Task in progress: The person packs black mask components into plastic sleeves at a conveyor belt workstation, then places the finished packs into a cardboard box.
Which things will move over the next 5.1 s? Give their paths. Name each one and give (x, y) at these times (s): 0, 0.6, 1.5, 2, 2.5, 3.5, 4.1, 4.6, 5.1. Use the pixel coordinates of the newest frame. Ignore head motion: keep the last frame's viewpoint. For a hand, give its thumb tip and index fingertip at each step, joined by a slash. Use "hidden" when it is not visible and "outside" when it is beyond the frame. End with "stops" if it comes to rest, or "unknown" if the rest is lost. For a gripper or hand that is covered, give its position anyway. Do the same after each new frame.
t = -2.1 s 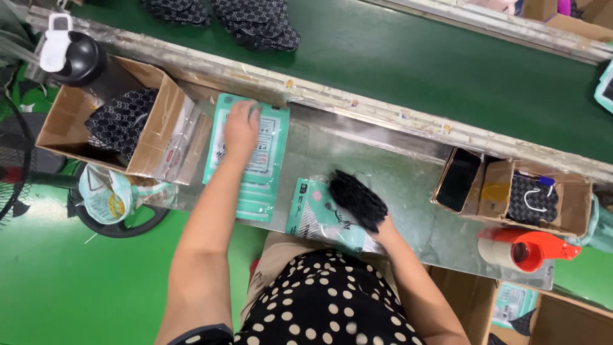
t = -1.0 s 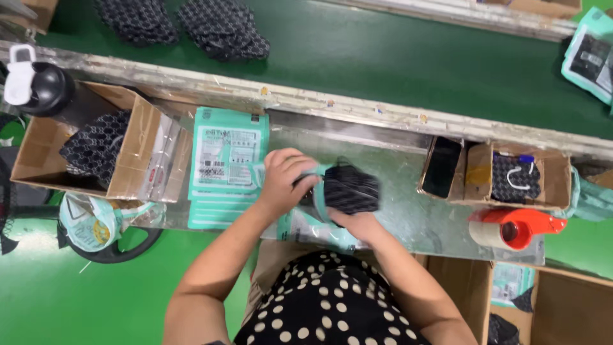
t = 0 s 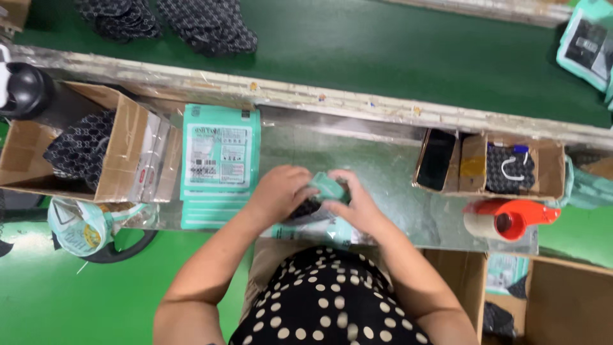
stack of black patterned masks: (308, 205) (307, 211) (554, 65) stops
teal plastic sleeve: (314, 199) (311, 205) (550, 58) stops
stack of black patterned masks: (209, 24) (209, 24) (371, 150) (332, 190) (340, 192) (340, 194) (333, 186) (315, 205) (307, 233)
teal plastic sleeve: (220, 149) (220, 149) (220, 149) (220, 149) (223, 146) (225, 146) (276, 173) (288, 218) (310, 223)
left hand: (315, 194)/(312, 183) (311, 187)/(305, 183) (335, 165)/(361, 156) (318, 207)/(318, 164) (230, 124)/(226, 116) (235, 130)/(226, 123) (300, 207)/(311, 203) (304, 189)/(302, 180) (326, 206)/(329, 201)
right hand: (327, 207)/(330, 188) (338, 200)/(342, 198) (377, 162)/(382, 145) (333, 212)/(342, 178) (347, 209)/(336, 196) (341, 203)/(348, 193) (318, 202)/(316, 185) (318, 222)/(317, 205) (314, 225)/(310, 216)

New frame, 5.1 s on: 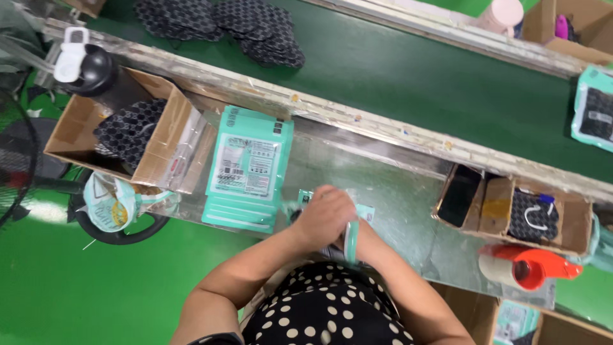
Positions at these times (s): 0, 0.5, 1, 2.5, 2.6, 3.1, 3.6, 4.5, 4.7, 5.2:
stack of black patterned masks: (331, 244) (326, 231) (334, 209) hidden hidden hidden hidden hidden hidden hidden
teal plastic sleeve: (330, 235) (340, 224) (339, 205) outside stops
stack of black patterned masks: (262, 33) (262, 33) (262, 33) (347, 212) (343, 217) (356, 200) (368, 191) (343, 207) (332, 201) (313, 231)
teal plastic sleeve: (250, 155) (250, 155) (250, 155) (250, 155) (250, 155) (249, 161) (310, 174) (318, 202) (312, 214) (322, 225)
left hand: (347, 220)/(350, 216) (341, 208)/(339, 205) (324, 180)/(322, 172) (329, 219)/(341, 186) (318, 218)/(333, 190) (259, 147)/(252, 143) (313, 197)/(322, 191) (334, 189)/(332, 187) (329, 185)/(330, 184) (338, 206)/(332, 199)
right hand: (329, 237)/(327, 227) (345, 210)/(344, 205) (373, 205)/(374, 205) (337, 224)/(349, 193) (345, 221)/(349, 198) (351, 214)/(353, 203) (354, 199)/(361, 189) (337, 228)/(336, 217) (343, 214)/(346, 214) (348, 214)/(353, 203)

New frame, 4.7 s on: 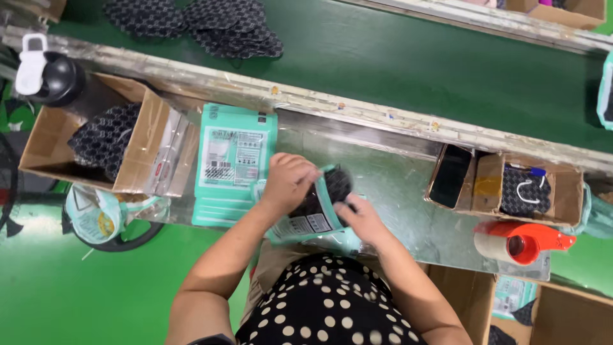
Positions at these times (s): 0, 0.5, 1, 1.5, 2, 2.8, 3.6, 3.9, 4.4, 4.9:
stack of black patterned masks: (321, 196) (306, 228) (318, 223) outside stops
teal plastic sleeve: (302, 211) (314, 221) (323, 219) outside stops
stack of black patterned masks: (233, 28) (233, 28) (233, 28) (235, 14) (357, 145) (342, 209) (373, 184) (400, 167) (379, 179) (349, 191)
teal plastic sleeve: (237, 149) (237, 149) (237, 149) (237, 149) (237, 149) (237, 149) (286, 149) (348, 164) (347, 192) (365, 205)
left hand: (319, 180)/(319, 179) (329, 200)/(323, 194) (328, 191)/(325, 188) (272, 49)/(244, 12) (330, 168)/(348, 162) (307, 200)/(319, 183) (288, 143)/(286, 136) (330, 182)/(331, 170) (339, 171)/(338, 163) (336, 171)/(336, 163)
right hand: (336, 207)/(339, 207) (340, 207)/(345, 195) (346, 207)/(349, 207) (360, 192)/(360, 183) (364, 186)/(369, 154) (341, 209)/(353, 177) (352, 199)/(352, 183) (373, 178)/(375, 167) (345, 194)/(345, 184) (332, 203)/(334, 192)

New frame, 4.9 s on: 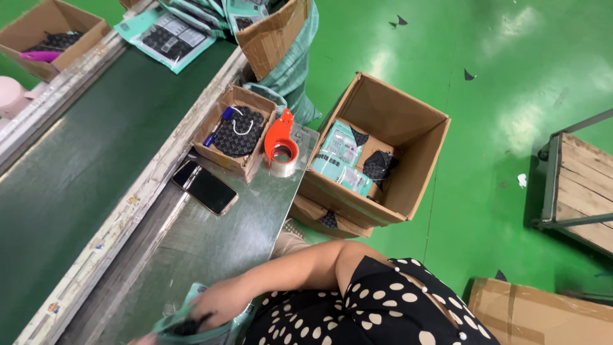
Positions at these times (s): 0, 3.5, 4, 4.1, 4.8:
stack of black patterned masks: (182, 326) hidden hidden hidden (231, 304)
teal plastic sleeve: (196, 321) hidden hidden hidden (228, 299)
right hand: (201, 334)/(193, 324) (270, 304)/(261, 279) unknown

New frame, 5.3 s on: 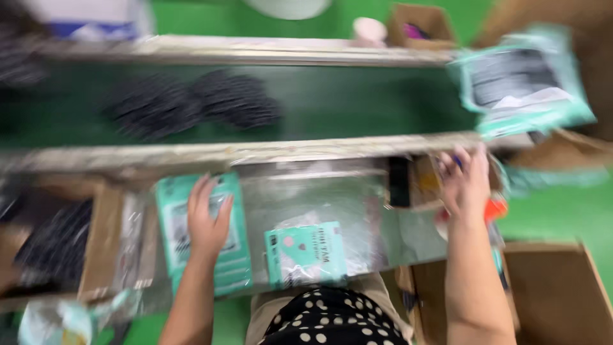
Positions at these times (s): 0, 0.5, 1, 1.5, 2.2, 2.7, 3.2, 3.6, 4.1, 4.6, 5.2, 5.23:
stack of black patterned masks: (515, 79) (466, 96) (466, 96) (466, 96) (466, 96) (466, 96) (466, 96) (466, 96) (466, 96) (466, 96) hidden hidden
teal plastic sleeve: (522, 84) (470, 89) (470, 89) (470, 89) (470, 89) (470, 89) (470, 89) (470, 89) (470, 89) (470, 89) hidden hidden
stack of black patterned masks: (238, 99) (239, 82) (324, 220) (306, 236) (322, 233) (320, 218) (305, 227) (286, 260) (300, 269) (414, 142) (465, 89) (465, 89)
teal plastic sleeve: (200, 220) (200, 220) (200, 220) (200, 220) (186, 239) (258, 228) (287, 264) (291, 254) (305, 265) (413, 149) (456, 93) (456, 93)
stack of black patterned masks: (153, 105) (153, 105) (153, 105) (153, 105) (153, 105) (153, 105) (153, 105) (153, 105) (153, 105) (153, 105) (162, 112) (175, 116)
left hand: (229, 199)/(216, 181) (261, 108)/(245, 78) (300, 256)/(291, 205) (286, 245)/(279, 213) (190, 215)/(180, 213) (278, 253)/(285, 242) (277, 226)/(276, 225) (281, 226)/(279, 226) (298, 242)/(294, 238) (227, 190)/(208, 174) (191, 129)/(189, 127) (201, 136)/(199, 132)
right hand: (468, 156)/(454, 154) (320, 229)/(317, 218) (321, 232)/(330, 199) (312, 254)/(315, 231) (319, 246)/(313, 232) (311, 233)/(311, 226) (310, 247)/(304, 238) (315, 256)/(310, 246) (310, 243)/(308, 239) (402, 187)/(396, 189) (321, 221)/(320, 206) (321, 219)/(322, 202)

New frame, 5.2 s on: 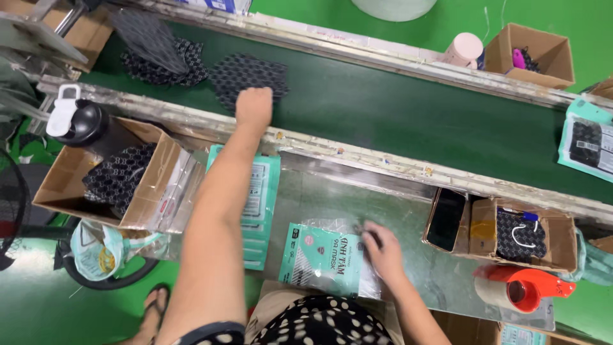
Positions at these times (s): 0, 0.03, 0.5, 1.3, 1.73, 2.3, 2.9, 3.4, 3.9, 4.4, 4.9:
stack of black patterned masks: (249, 80) (260, 88) (339, 233) (335, 241) (345, 238) (349, 230) (311, 251) (316, 270) (451, 174) (577, 130) hidden
teal plastic sleeve: (246, 188) (246, 188) (246, 188) (226, 202) (253, 204) (308, 249) (315, 247) (321, 270) (459, 174) (571, 134) (571, 134)
stack of black patterned masks: (164, 61) (164, 61) (164, 61) (164, 61) (164, 61) (164, 61) (164, 61) (164, 61) (164, 61) (237, 76) (360, 224)
left hand: (268, 104)/(268, 101) (275, 113)/(275, 109) (328, 252)/(319, 201) (233, 167)/(231, 159) (273, 198)/(270, 189) (315, 226)/(309, 209) (323, 227)/(322, 222) (327, 241)/(324, 237) (279, 159)/(272, 148) (254, 98)/(246, 88) (328, 230)/(334, 213)
right hand: (362, 236)/(367, 221) (364, 234)/(371, 218) (344, 252)/(365, 212) (338, 257)/(334, 247) (334, 257)/(338, 239) (335, 242)/(336, 228) (326, 261)/(327, 250) (336, 244)/(335, 238) (449, 214)/(440, 219) (351, 237)/(351, 227) (357, 230)/(360, 206)

